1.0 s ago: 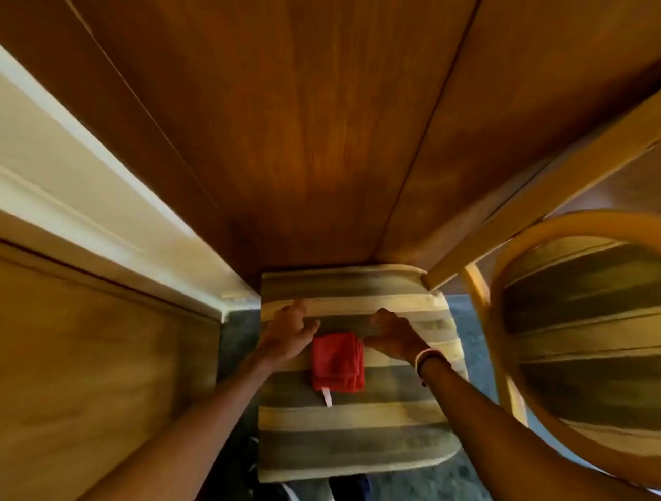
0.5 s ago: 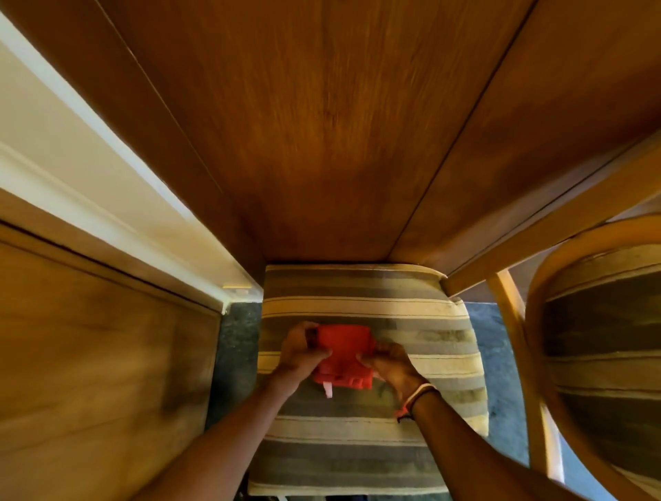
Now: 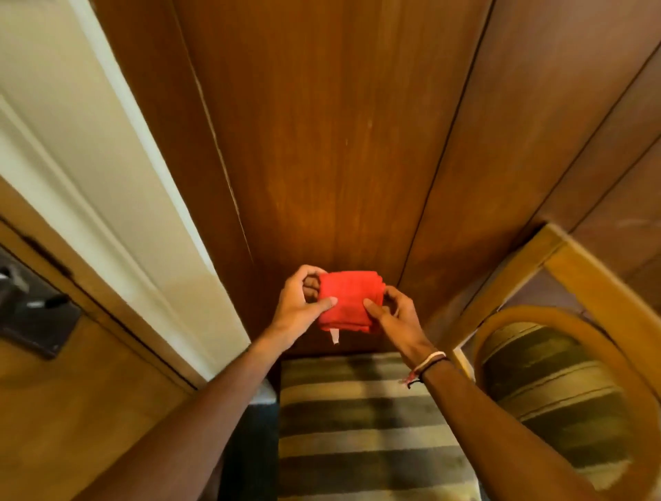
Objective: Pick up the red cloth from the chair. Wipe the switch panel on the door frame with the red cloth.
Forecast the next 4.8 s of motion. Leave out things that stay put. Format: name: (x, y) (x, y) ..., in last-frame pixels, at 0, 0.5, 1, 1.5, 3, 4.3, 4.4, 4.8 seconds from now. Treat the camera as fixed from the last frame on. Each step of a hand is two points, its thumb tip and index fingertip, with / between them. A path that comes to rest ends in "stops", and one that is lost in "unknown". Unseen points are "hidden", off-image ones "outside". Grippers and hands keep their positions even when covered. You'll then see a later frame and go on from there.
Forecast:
folded red cloth: (349, 300) outside hidden outside outside outside outside outside
left hand: (338, 302)/(327, 278) outside outside outside outside outside outside outside
right hand: (366, 304)/(367, 294) (328, 14)/(361, 8) outside outside outside outside outside outside

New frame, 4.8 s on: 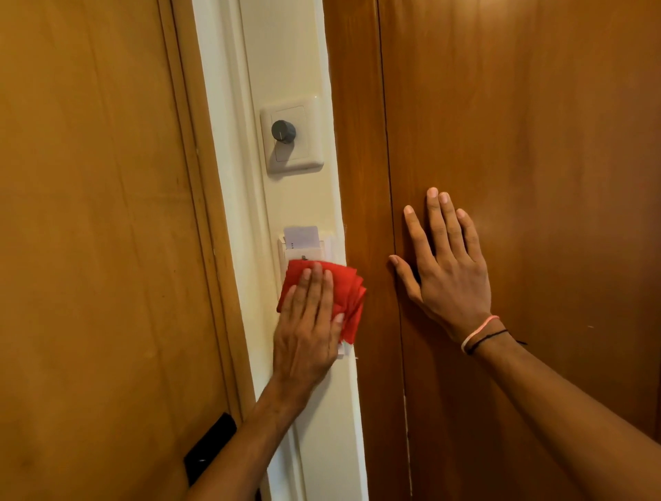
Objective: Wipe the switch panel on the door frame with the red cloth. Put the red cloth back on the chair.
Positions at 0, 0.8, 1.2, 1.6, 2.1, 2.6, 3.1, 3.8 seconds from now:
folded red cloth: (322, 297) (296, 280) (317, 293) (315, 294) (328, 297) (444, 293) (567, 365) outside
left hand: (339, 308)/(320, 272) (310, 287)/(277, 261) (336, 304)/(314, 270) (303, 289)/(288, 258) (310, 283)/(299, 265) (416, 280)/(395, 253) (524, 331)/(515, 319) outside
right hand: (396, 253)/(418, 203) (396, 254)/(416, 206) (397, 254)/(417, 206) (341, 293)/(360, 271) (336, 284)/(361, 289) (458, 284)/(476, 288) (578, 346)/(597, 334) outside

